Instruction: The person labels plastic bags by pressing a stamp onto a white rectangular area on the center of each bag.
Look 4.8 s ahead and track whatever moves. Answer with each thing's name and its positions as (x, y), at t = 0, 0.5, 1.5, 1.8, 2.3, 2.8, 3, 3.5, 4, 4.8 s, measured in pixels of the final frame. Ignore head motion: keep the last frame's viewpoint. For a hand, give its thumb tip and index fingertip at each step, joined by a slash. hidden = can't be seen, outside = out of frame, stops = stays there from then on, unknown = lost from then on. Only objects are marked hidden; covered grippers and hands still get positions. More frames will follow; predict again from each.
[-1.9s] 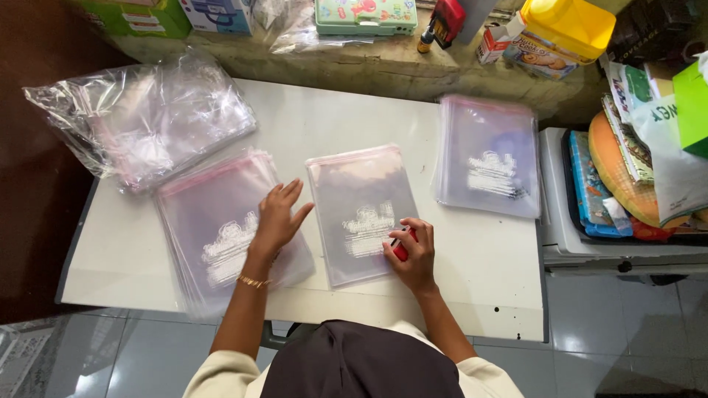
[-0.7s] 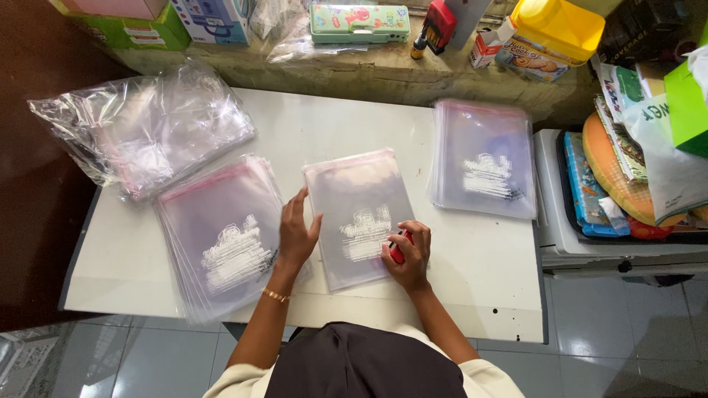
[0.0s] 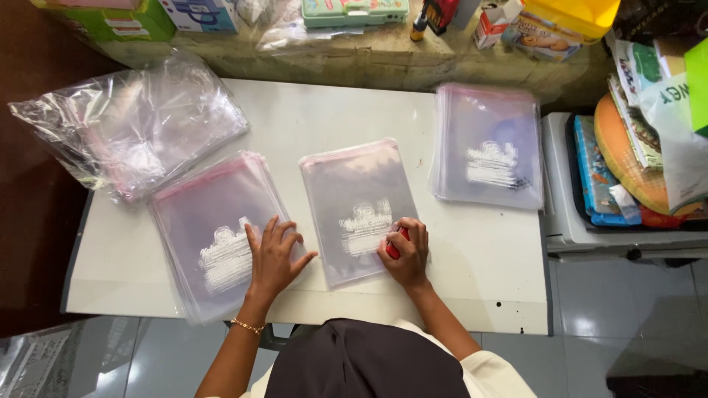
red self-inking stamp: (396, 243) (397, 243) (397, 241) (399, 241) (398, 241) (402, 241) (406, 243) (443, 247) (429, 247) (407, 244)
clear printed plastic bag: (360, 212) (360, 212) (363, 212) (363, 213) (363, 214) (360, 214) (360, 214) (361, 216) (233, 231) (233, 238)
left hand: (315, 254)/(301, 245) (317, 168)/(302, 155) (325, 174)/(320, 162) (326, 179)/(326, 161) (331, 188)/(333, 183) (310, 153)/(301, 148) (328, 179)/(309, 162) (336, 183)/(324, 165) (245, 179)/(244, 176) (184, 222)/(150, 213)
right hand: (384, 239)/(388, 242) (382, 240)/(390, 242) (383, 238)/(390, 240) (384, 238)/(390, 240) (384, 238)/(389, 241) (387, 235)/(393, 236) (401, 238)/(406, 238) (478, 238)/(466, 242) (450, 233)/(445, 240) (384, 239)/(394, 235)

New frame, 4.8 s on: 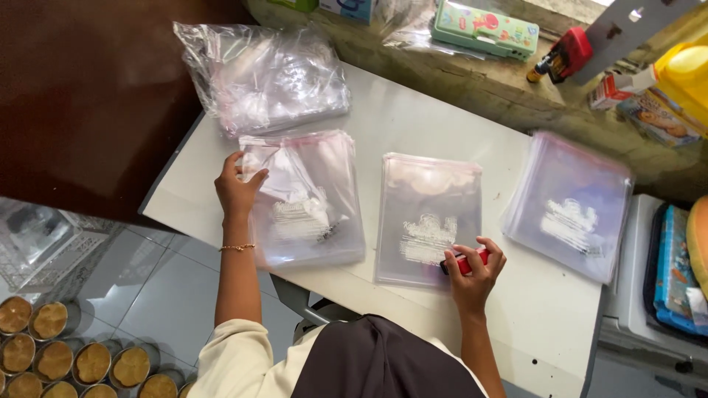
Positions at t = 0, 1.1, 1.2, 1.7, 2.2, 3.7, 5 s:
red self-inking stamp: (465, 262) (463, 264) (462, 263) (466, 260) (455, 259) (449, 254) (495, 264)
clear printed plastic bag: (429, 221) (429, 221) (429, 221) (429, 221) (429, 221) (422, 216) (424, 208)
left hand: (266, 172)/(242, 154) (292, 171)/(277, 159) (291, 169)/(277, 157) (344, 184)/(346, 177) (402, 206)/(386, 174) (396, 213)/(389, 186) (366, 202)/(357, 164)
right hand: (444, 250)/(454, 249) (449, 252)/(454, 251) (450, 252)/(454, 251) (449, 249)/(455, 252) (438, 251)/(447, 253) (432, 246)/(440, 249) (522, 254)/(515, 258)

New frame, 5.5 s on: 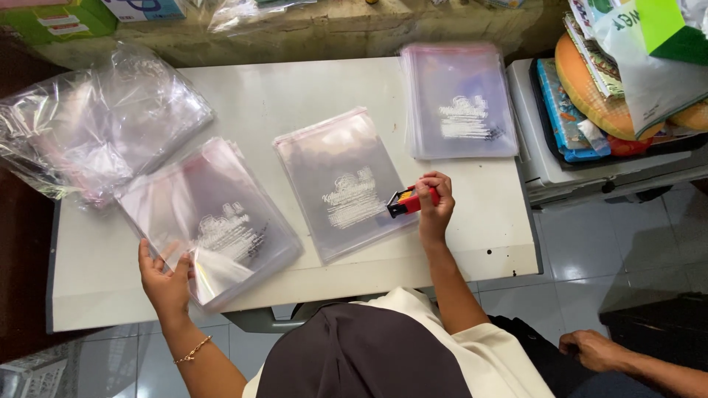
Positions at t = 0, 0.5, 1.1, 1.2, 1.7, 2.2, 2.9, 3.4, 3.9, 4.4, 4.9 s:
red self-inking stamp: (412, 201) (391, 208) (393, 209) (391, 209) (388, 211) (381, 213) (384, 213) (384, 212) (385, 212) (409, 206) (446, 208)
clear printed plastic bag: (343, 185) (343, 185) (343, 185) (343, 185) (343, 185) (339, 188) (344, 190) (350, 185) (348, 184) (356, 186) (231, 223)
left hand: (184, 257)/(138, 242) (184, 260)/(143, 250) (226, 216)/(203, 203) (263, 194)/(246, 176) (319, 164)/(292, 145) (320, 164)/(303, 135) (333, 198)/(303, 172) (329, 200)/(310, 172) (328, 200)/(309, 170) (327, 188)/(295, 155) (212, 238)/(170, 221)
right hand: (416, 182)/(418, 187) (365, 211)/(374, 203) (369, 206)/(377, 206) (370, 206)/(377, 206) (368, 207)/(374, 207) (364, 211)/(373, 211) (368, 211)/(376, 211) (369, 210)/(376, 211) (371, 209)/(377, 211) (411, 189)/(414, 191) (457, 192)/(456, 195)

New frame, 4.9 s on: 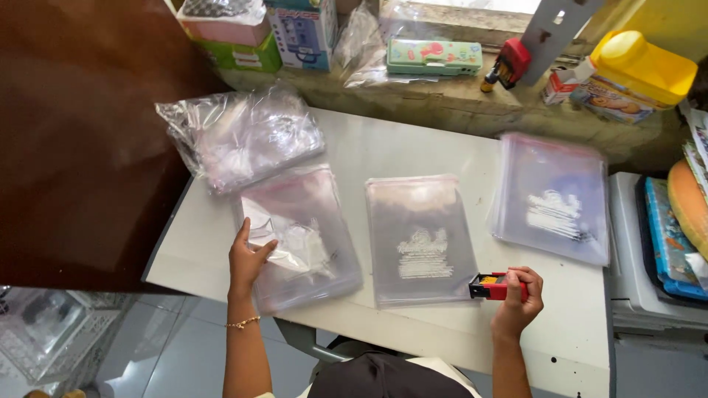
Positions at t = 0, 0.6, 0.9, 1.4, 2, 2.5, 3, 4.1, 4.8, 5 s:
red self-inking stamp: (497, 287) (469, 282) (471, 288) (477, 292) (484, 295) (462, 286) (442, 280) (440, 278) (444, 280) (445, 280)
clear printed plastic bag: (301, 238) (286, 242) (281, 239) (283, 246) stops
left hand: (276, 246)/(248, 220) (258, 254)/(230, 236) (272, 256)/(243, 233) (346, 310)/(360, 246) (351, 295)/(356, 268) (386, 236)/(383, 212) (377, 221)/(375, 203) (376, 245)/(372, 213) (396, 243)/(385, 219) (396, 244)/(385, 220)
right hand: (512, 276)/(510, 278) (482, 269)/(480, 272) (485, 275)/(483, 276) (491, 281)/(489, 282) (497, 283)/(496, 286) (443, 280)/(455, 276) (425, 272)/(433, 268) (430, 268)/(435, 281) (436, 272)/(436, 276) (436, 274)/(436, 277)

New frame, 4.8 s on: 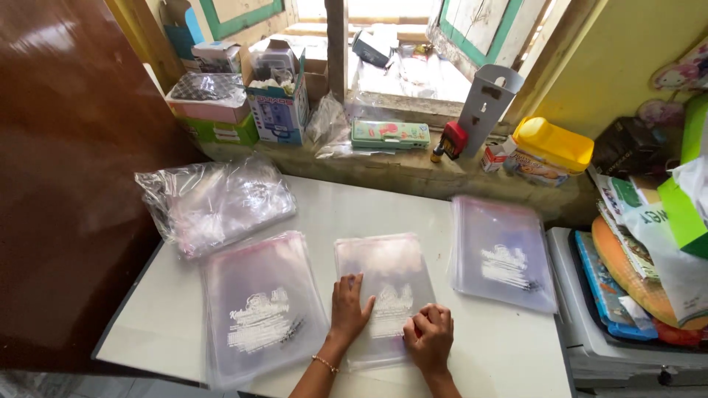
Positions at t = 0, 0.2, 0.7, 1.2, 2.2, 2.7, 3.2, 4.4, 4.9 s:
red self-inking stamp: (420, 329) (421, 330) (422, 337) (419, 335) (413, 330) (453, 325) (456, 350) (446, 347) (445, 348)
clear printed plastic bag: (386, 298) (386, 298) (386, 298) (381, 301) (380, 298) (381, 295) (298, 283) (257, 303) (267, 302)
left hand: (372, 297)/(360, 274) (372, 298)/(360, 274) (372, 301)/(359, 276) (371, 309)/(341, 276) (370, 300)/(349, 273) (356, 291)/(351, 259) (259, 290)/(234, 262) (229, 314)/(213, 302) (239, 262)/(226, 254)
right hand: (412, 322)/(412, 327) (412, 325)/(412, 328) (416, 330)/(415, 333) (410, 329)/(410, 332) (408, 325)/(407, 326) (485, 319)/(470, 326) (487, 341)/(469, 345) (476, 337)/(461, 341) (474, 337)/(458, 342)

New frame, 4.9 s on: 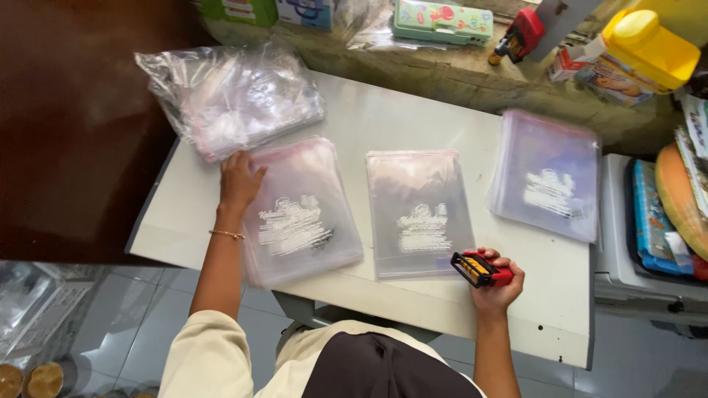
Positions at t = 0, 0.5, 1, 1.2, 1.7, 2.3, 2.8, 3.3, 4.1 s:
red self-inking stamp: (481, 270) (477, 257) (454, 248) (451, 243) (453, 244) (446, 246) (447, 246) (447, 247) (503, 253)
left hand: (266, 170)/(252, 160) (302, 177)/(295, 160) (395, 237)/(378, 199) (393, 235)/(377, 199) (402, 232)/(403, 201) (388, 225)/(384, 204) (393, 232)/(367, 193) (393, 236)/(377, 212) (391, 232)/(380, 202)
right hand: (514, 262)/(497, 265) (509, 248)/(491, 255) (450, 233)/(453, 240) (433, 233)/(441, 235) (438, 236)/(443, 242) (435, 240)/(439, 245) (436, 240)/(439, 245) (437, 242)/(439, 246) (538, 248)/(524, 249)

